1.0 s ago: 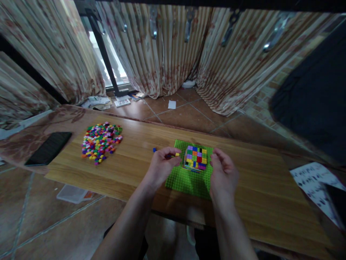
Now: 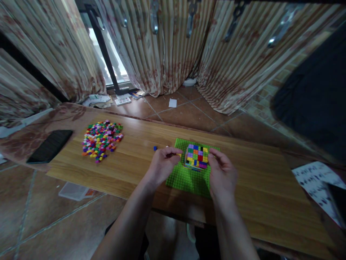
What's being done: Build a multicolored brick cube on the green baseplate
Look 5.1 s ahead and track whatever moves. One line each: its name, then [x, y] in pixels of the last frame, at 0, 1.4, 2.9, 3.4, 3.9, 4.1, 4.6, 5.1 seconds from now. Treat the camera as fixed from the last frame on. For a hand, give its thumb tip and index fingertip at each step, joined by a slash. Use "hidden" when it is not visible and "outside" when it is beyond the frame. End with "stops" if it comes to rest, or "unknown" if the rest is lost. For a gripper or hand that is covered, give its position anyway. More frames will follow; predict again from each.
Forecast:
yellow brick: [180, 155] [188, 161] [191, 159] [189, 159] [189, 159] stops
left hand: [181, 159]/[184, 155] [190, 156]/[185, 165] [190, 159]/[189, 162] [190, 159]/[188, 162] [190, 159]/[188, 162] [186, 154]/[184, 160] [192, 157]/[190, 160] [153, 150]/[157, 152]
right hand: [210, 154]/[209, 150] [191, 163]/[188, 160] [199, 158]/[203, 149] [193, 157]/[206, 145] [193, 157]/[206, 146] [210, 153]/[211, 148] [212, 152]/[208, 150] [218, 153]/[214, 153]

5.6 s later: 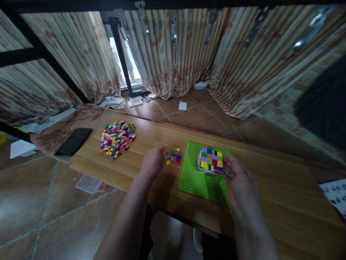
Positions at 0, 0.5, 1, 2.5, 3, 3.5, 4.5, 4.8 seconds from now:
lilac brick: hidden hidden [182, 148] [204, 173] [213, 165] [210, 165] [209, 167] [209, 168]
left hand: [164, 157]/[170, 159] [167, 156]/[170, 157] [185, 149]/[184, 148] [206, 171]/[204, 168] [193, 159]/[193, 158] [199, 161]/[200, 160] [173, 148]/[172, 146] [164, 148]/[166, 148]
right hand: [230, 159]/[227, 159] [233, 160]/[229, 159] [242, 162]/[244, 157] [206, 175]/[206, 175] [217, 168]/[214, 166] [213, 166]/[211, 163] unknown

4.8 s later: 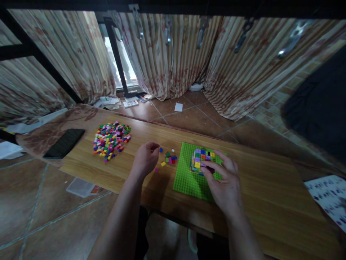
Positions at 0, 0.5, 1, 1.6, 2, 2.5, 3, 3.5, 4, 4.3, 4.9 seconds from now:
lilac brick: [203, 168] [192, 170] [166, 167] hidden hidden hidden [170, 166] stops
small red brick: [174, 162] [174, 162] [174, 162] hidden hidden hidden [195, 154] [215, 159] [205, 162] stops
left hand: [159, 150]/[161, 149] [161, 159]/[165, 162] [157, 153]/[162, 153] [164, 155]/[168, 157] [164, 156]/[167, 158] [163, 157]/[167, 156] [173, 154]/[175, 151] [192, 157]/[189, 159] [196, 160]/[193, 162] stops
right hand: [205, 167]/[202, 164] [196, 174]/[192, 170] [171, 168]/[167, 169] [175, 164]/[172, 163] [176, 165]/[171, 163] [176, 167]/[169, 167] [197, 157]/[191, 152] [217, 160]/[212, 159] [205, 162]/[201, 163] [204, 162]/[201, 163] [209, 158]/[216, 149]

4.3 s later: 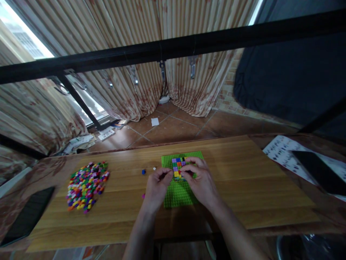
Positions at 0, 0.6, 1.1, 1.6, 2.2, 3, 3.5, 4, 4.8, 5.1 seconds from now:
small green brick: hidden hidden hidden hidden [169, 170] [179, 176] [192, 165] [189, 169] [185, 172] [185, 172]
left hand: [174, 173]/[174, 174] [174, 171]/[174, 176] [174, 172]/[174, 176] [172, 172]/[173, 175] [173, 174]/[169, 168] [177, 176]/[178, 171] [180, 176]/[183, 172] [180, 174]/[184, 171] [179, 174]/[182, 173] [179, 175]/[182, 173]
right hand: [182, 171]/[180, 172] [185, 165]/[189, 154] [179, 167]/[185, 154] [180, 166]/[186, 154] [198, 157]/[197, 156] [181, 176]/[178, 176] [194, 166]/[192, 165] [191, 169]/[188, 168] [188, 171]/[185, 171] [189, 171]/[187, 172]

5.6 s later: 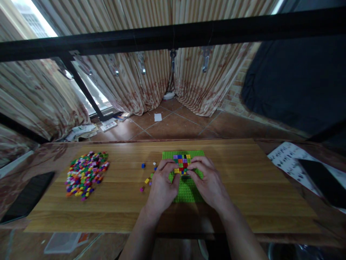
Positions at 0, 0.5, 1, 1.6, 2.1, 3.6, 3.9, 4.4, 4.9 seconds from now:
yellow brick: [147, 181] [147, 181] [147, 181] [147, 181] [147, 181] [147, 181] [147, 181] [156, 171] [179, 174]
left hand: [177, 173]/[182, 170] [176, 174]/[181, 169] [177, 170]/[179, 169] [176, 167]/[178, 167] [180, 168]/[174, 162] [142, 186]/[147, 183] [146, 184]/[149, 183] [159, 173]/[160, 170] [178, 171]/[182, 169]
right hand: [189, 170]/[187, 172] [184, 171]/[182, 173] [184, 171]/[182, 175] [188, 169]/[188, 165] [198, 163]/[195, 161] [198, 162]/[198, 160] [198, 162]/[198, 160] [189, 168]/[188, 163] [178, 178]/[176, 173]

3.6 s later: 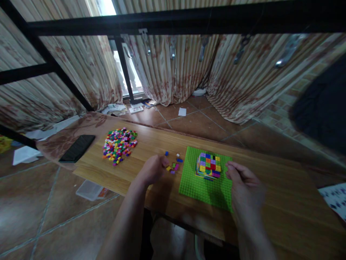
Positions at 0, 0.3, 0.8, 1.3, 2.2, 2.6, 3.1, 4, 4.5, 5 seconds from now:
yellow brick: [168, 168] [168, 168] [185, 160] [208, 171] [216, 170] [211, 170] stops
left hand: [162, 170]/[167, 169] [166, 170]/[169, 169] [188, 163]/[188, 160] [210, 168]/[213, 167] [196, 161]/[195, 158] [201, 166]/[200, 163] [200, 166]/[200, 163] [192, 160]/[192, 157] [178, 153]/[177, 151] unknown
right hand: [229, 166]/[228, 164] [229, 166]/[227, 164] [219, 168]/[218, 164] [206, 175]/[207, 169] [216, 173]/[214, 169] [211, 172]/[209, 166] [223, 167]/[224, 158] [212, 167]/[219, 155] [221, 164]/[222, 157] [232, 164]/[233, 160]

